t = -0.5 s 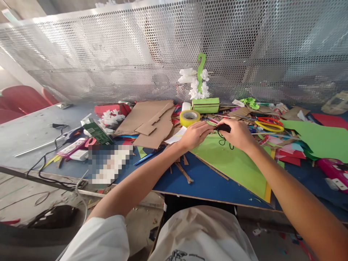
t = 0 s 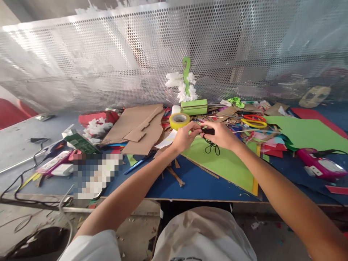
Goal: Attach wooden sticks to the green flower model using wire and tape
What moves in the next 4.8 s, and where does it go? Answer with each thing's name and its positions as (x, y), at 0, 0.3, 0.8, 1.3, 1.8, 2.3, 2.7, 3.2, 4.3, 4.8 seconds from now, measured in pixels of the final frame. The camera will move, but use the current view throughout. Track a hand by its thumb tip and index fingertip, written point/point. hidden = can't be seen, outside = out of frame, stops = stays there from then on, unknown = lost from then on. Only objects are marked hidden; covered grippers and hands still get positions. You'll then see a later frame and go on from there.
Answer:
black string bundle: (209, 136) (214, 135) (214, 134) (216, 131) (217, 132) (222, 128) (231, 120) (243, 117) (222, 146) (221, 146)
long thin wooden stick: (234, 132) (211, 135) stops
left hand: (201, 130)/(199, 131) (193, 120)/(190, 122) (205, 131)/(204, 130) (198, 124)/(194, 129) (200, 127)/(199, 127) (197, 123)/(193, 127) (191, 121)/(189, 122) (168, 109)/(165, 112) (204, 129)/(200, 128) (205, 133)/(201, 135)
right hand: (202, 135)/(198, 129) (206, 132)/(205, 135) (206, 129)/(208, 126) (208, 132)/(206, 128) (209, 132)/(208, 128) (211, 125)/(212, 126) (222, 116)/(222, 117) (241, 102)/(236, 111) (201, 131)/(198, 127) (207, 128)/(205, 126)

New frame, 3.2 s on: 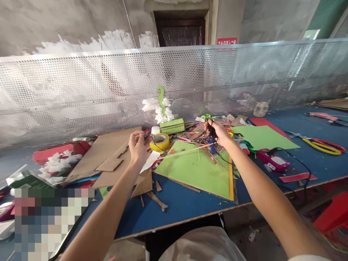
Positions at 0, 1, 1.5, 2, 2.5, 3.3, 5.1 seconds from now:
black string bundle: (211, 130) (198, 159) (197, 159) (197, 159) (195, 159) (188, 142) (237, 127)
left hand: (145, 132)/(142, 134) (180, 145)/(177, 145) (181, 149)/(179, 151) (182, 153)/(183, 150) (183, 148)/(183, 147) (156, 138)/(154, 133) (118, 131)/(115, 135)
right hand: (207, 119)/(206, 126) (177, 148)/(176, 145) (182, 145)/(181, 143) unknown

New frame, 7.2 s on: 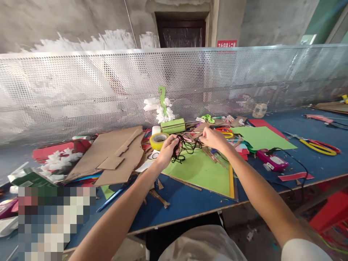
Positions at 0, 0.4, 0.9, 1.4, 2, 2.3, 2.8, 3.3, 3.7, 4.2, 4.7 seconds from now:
black string bundle: (183, 146) (183, 151) (171, 137) (175, 126) (179, 130) (181, 129) (177, 134) (172, 132) stops
long thin wooden stick: (189, 151) (189, 151) (189, 151) (189, 151) (193, 140) (182, 133) (142, 152) (133, 160) (130, 156) (130, 162) (131, 164)
left hand: (181, 138)/(178, 141) (184, 140)/(180, 142) (165, 123)/(163, 122) (178, 117)/(177, 110) (207, 145)/(207, 142) (196, 142)/(201, 140) (177, 149)/(180, 148) (179, 148)/(182, 146) (179, 149)/(184, 143) (180, 147)/(180, 146) (186, 150)/(186, 147)
right hand: (203, 138)/(204, 136) (181, 148)/(185, 141) (234, 109)/(236, 105) (233, 105)/(236, 103) (219, 118)/(220, 117) (216, 123)/(214, 117) (189, 136)/(191, 132) (187, 140)/(187, 140) (184, 143)/(186, 144) (189, 142)/(190, 139) (184, 144)/(186, 141)

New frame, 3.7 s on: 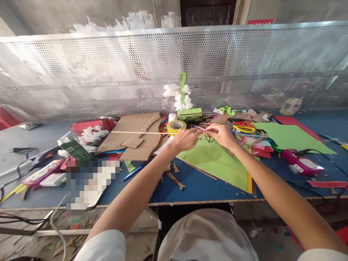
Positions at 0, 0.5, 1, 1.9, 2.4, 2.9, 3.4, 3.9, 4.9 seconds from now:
long thin wooden stick: (159, 133) (158, 137) (159, 138) (156, 143) (165, 135) (159, 134) (158, 134) (154, 130) (155, 131)
left hand: (196, 137)/(201, 133) (197, 135)/(197, 134) (203, 139)/(203, 136) (203, 137)/(200, 134) (210, 137)/(200, 138) (206, 135)/(203, 130) (204, 134)/(204, 130) (200, 133)/(204, 135) (199, 134)/(206, 134)

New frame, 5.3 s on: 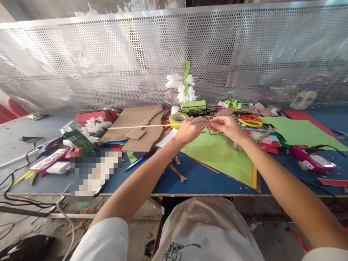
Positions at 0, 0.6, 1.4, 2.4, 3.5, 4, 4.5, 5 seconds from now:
long thin wooden stick: (159, 125) (167, 128) (163, 126) (159, 132) (169, 129) (220, 119) (248, 113) (255, 125)
left hand: (203, 124)/(209, 126) (209, 124)/(212, 123) (205, 122)/(205, 124) (204, 122)/(211, 121) (177, 61)/(184, 56) (191, 101)/(188, 100) (204, 124)/(197, 119) (209, 123)/(205, 128)
right hand: (209, 125)/(208, 124) (210, 125)/(208, 124) (206, 126)/(205, 126) (208, 122)/(208, 118) (211, 121)/(213, 122) (204, 112)/(209, 109) (202, 117)/(200, 118) (210, 118)/(208, 121)

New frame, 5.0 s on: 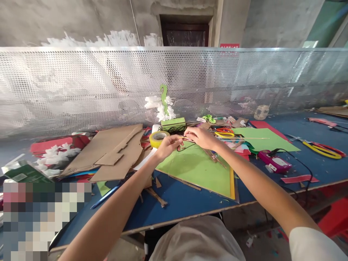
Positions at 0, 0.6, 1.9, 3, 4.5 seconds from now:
black string bundle: (177, 131) (177, 133) (176, 137) (174, 139) (176, 138)
long thin wooden stick: (224, 138) (227, 140) (226, 125) (229, 130) (225, 138)
left hand: (185, 140)/(183, 145) (180, 141)/(177, 144) (160, 148)/(174, 133) (153, 135)/(159, 135) (181, 139)/(183, 134)

